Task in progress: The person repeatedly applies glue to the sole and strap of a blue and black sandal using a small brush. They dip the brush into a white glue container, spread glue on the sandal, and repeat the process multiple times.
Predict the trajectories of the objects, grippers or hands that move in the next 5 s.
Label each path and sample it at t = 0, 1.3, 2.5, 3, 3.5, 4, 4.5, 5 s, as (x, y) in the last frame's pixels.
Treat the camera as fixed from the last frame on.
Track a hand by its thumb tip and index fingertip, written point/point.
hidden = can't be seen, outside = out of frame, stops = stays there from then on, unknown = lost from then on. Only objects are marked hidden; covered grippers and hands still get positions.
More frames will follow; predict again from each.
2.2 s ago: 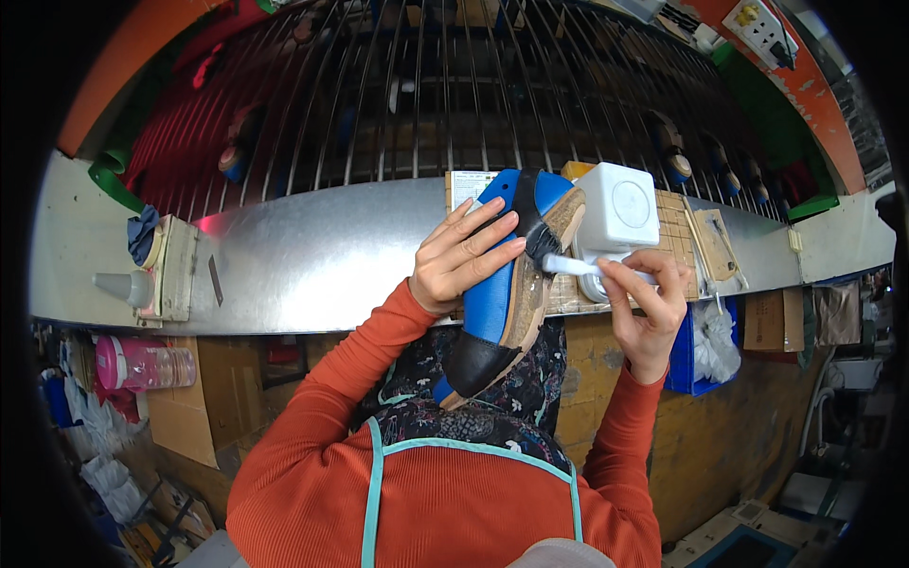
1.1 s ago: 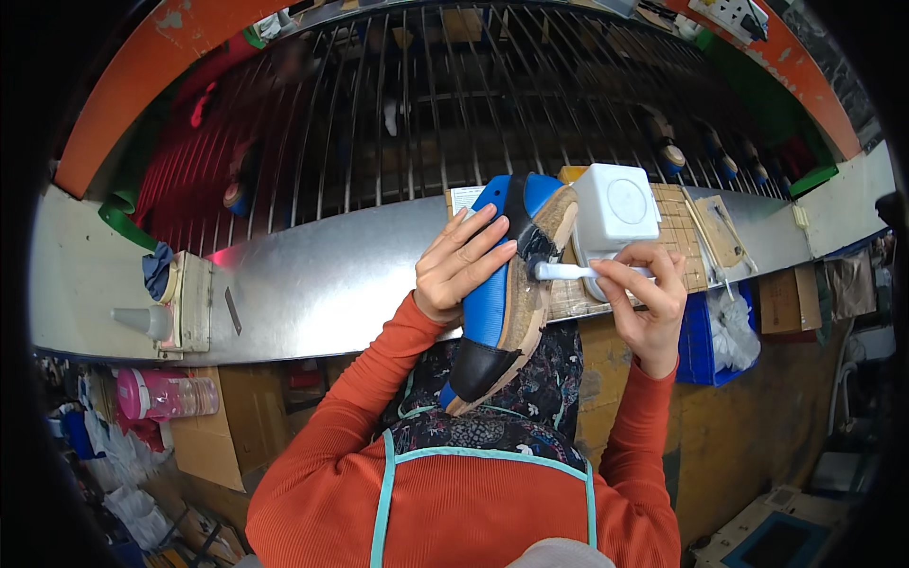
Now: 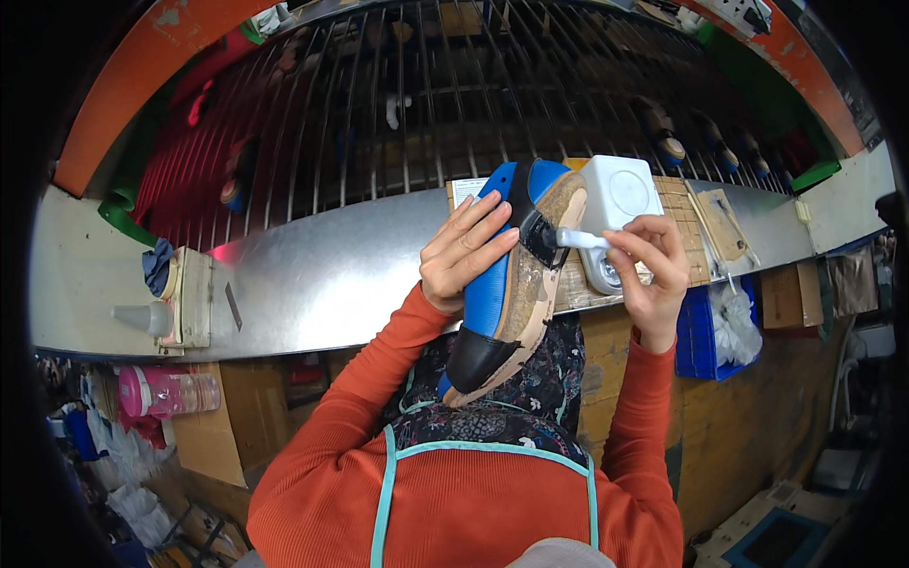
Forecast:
blue and black sandal: (514, 280) (499, 261) (510, 263) (508, 262) (502, 251) (497, 247) (488, 241) (484, 239)
small white glue brush: (594, 241) (550, 260) (573, 259) (568, 266) (555, 282) (549, 306) (549, 280) (544, 278)
left hand: (512, 256)/(518, 228) (492, 247)/(505, 229) (504, 250)/(514, 230) (505, 247)/(516, 225) (492, 229)/(498, 205) (487, 222)/(488, 196) (478, 219)/(482, 202) (474, 217)/(480, 198)
right hand: (600, 255)/(601, 236) (563, 288)/(569, 267) (589, 270)/(595, 252) (588, 273)/(585, 258) (576, 292)/(573, 274) (574, 309)/(569, 295) (575, 286)/(571, 267) (573, 284)/(567, 266)

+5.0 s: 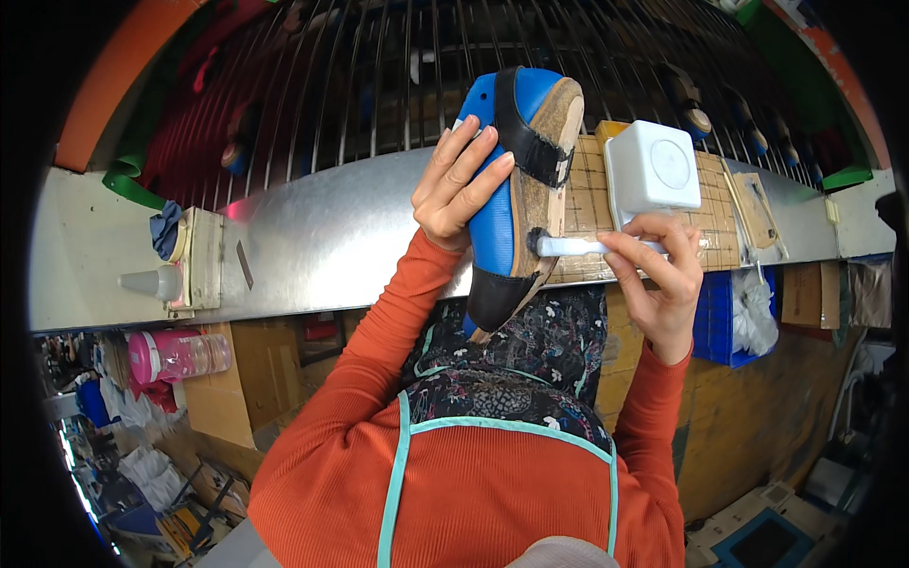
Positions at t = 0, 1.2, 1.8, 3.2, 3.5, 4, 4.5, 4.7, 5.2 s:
blue and black sandal: (517, 199) (516, 176) (518, 175) (535, 167) (536, 165) (523, 197) (545, 212) (555, 210) (534, 188)
small white glue brush: (579, 246) (579, 258) (584, 231) (591, 239) (586, 277) (658, 254) (658, 266) (650, 251) (591, 261)
left hand: (506, 174)/(515, 154) (503, 154)/(492, 119) (505, 154)/(502, 121) (514, 149)/(519, 105) (513, 145)/(512, 100) (516, 179)/(507, 134) (538, 191)/(537, 149) (537, 183)/(546, 146) (515, 173)/(520, 129)
right hand: (609, 255)/(605, 235) (589, 277)/(591, 259) (596, 254)/(605, 231) (600, 256)/(609, 237) (607, 277)/(612, 262) (670, 271)/(672, 269) (663, 280)/(657, 280) (657, 270)/(668, 263) (603, 282)/(609, 264)

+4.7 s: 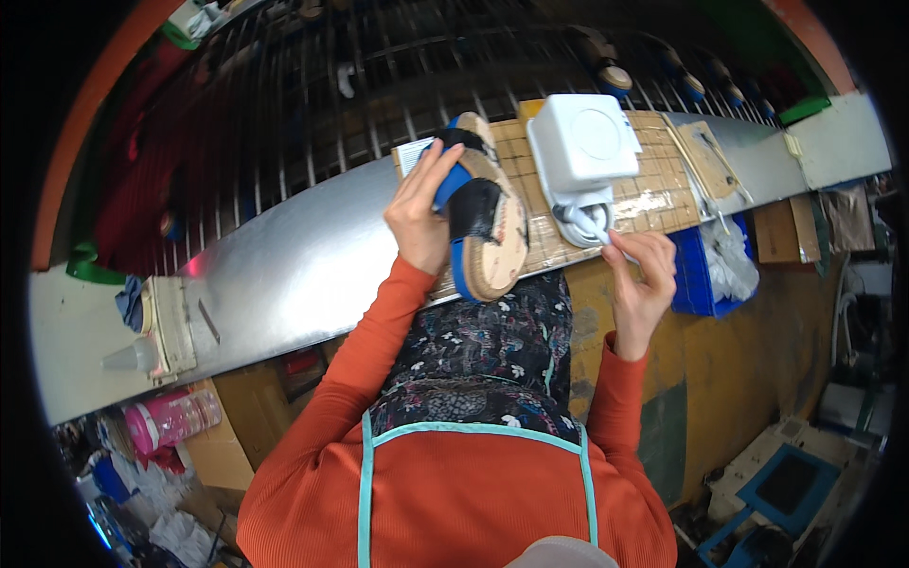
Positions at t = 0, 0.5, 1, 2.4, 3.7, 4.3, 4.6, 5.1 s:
blue and black sandal: (481, 209) (455, 191) (441, 181) (484, 200) (499, 272) (456, 264) (400, 233) (367, 240)
small white glue brush: (592, 229) (524, 256) (511, 221) (518, 178) (519, 176) (562, 254) (607, 228) (616, 243)
left hand: (459, 185)/(458, 146) (436, 179)/(427, 135) (421, 169)/(408, 132) (462, 281)/(473, 214) (467, 351)/(519, 302) (453, 341)/(502, 277) (309, 244)/(416, 164) (296, 202)/(404, 171)
right hand: (604, 247)/(613, 238) (542, 275)/(543, 256) (531, 248)/(536, 227) (536, 183)/(528, 163) (544, 181)/(537, 164) (580, 257)/(580, 245) (624, 245)/(625, 237) (632, 247)/(625, 255)

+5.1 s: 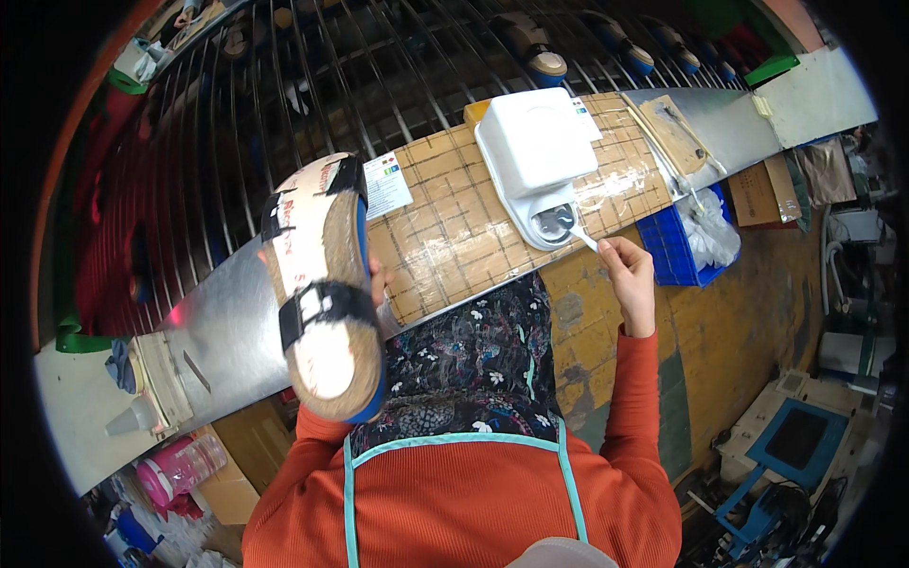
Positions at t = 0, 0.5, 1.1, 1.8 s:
blue and black sandal: (324, 281) (435, 264) (412, 270) (409, 273)
small white glue brush: (584, 237) (547, 226) (447, 219) (449, 208)
left hand: (250, 253)/(348, 205) (374, 228)/(437, 215) (379, 281)/(416, 244) (373, 288)/(416, 251)
right hand: (600, 239)/(595, 248) (575, 242)/(583, 232) (476, 240)/(472, 215) (477, 217)/(473, 198)

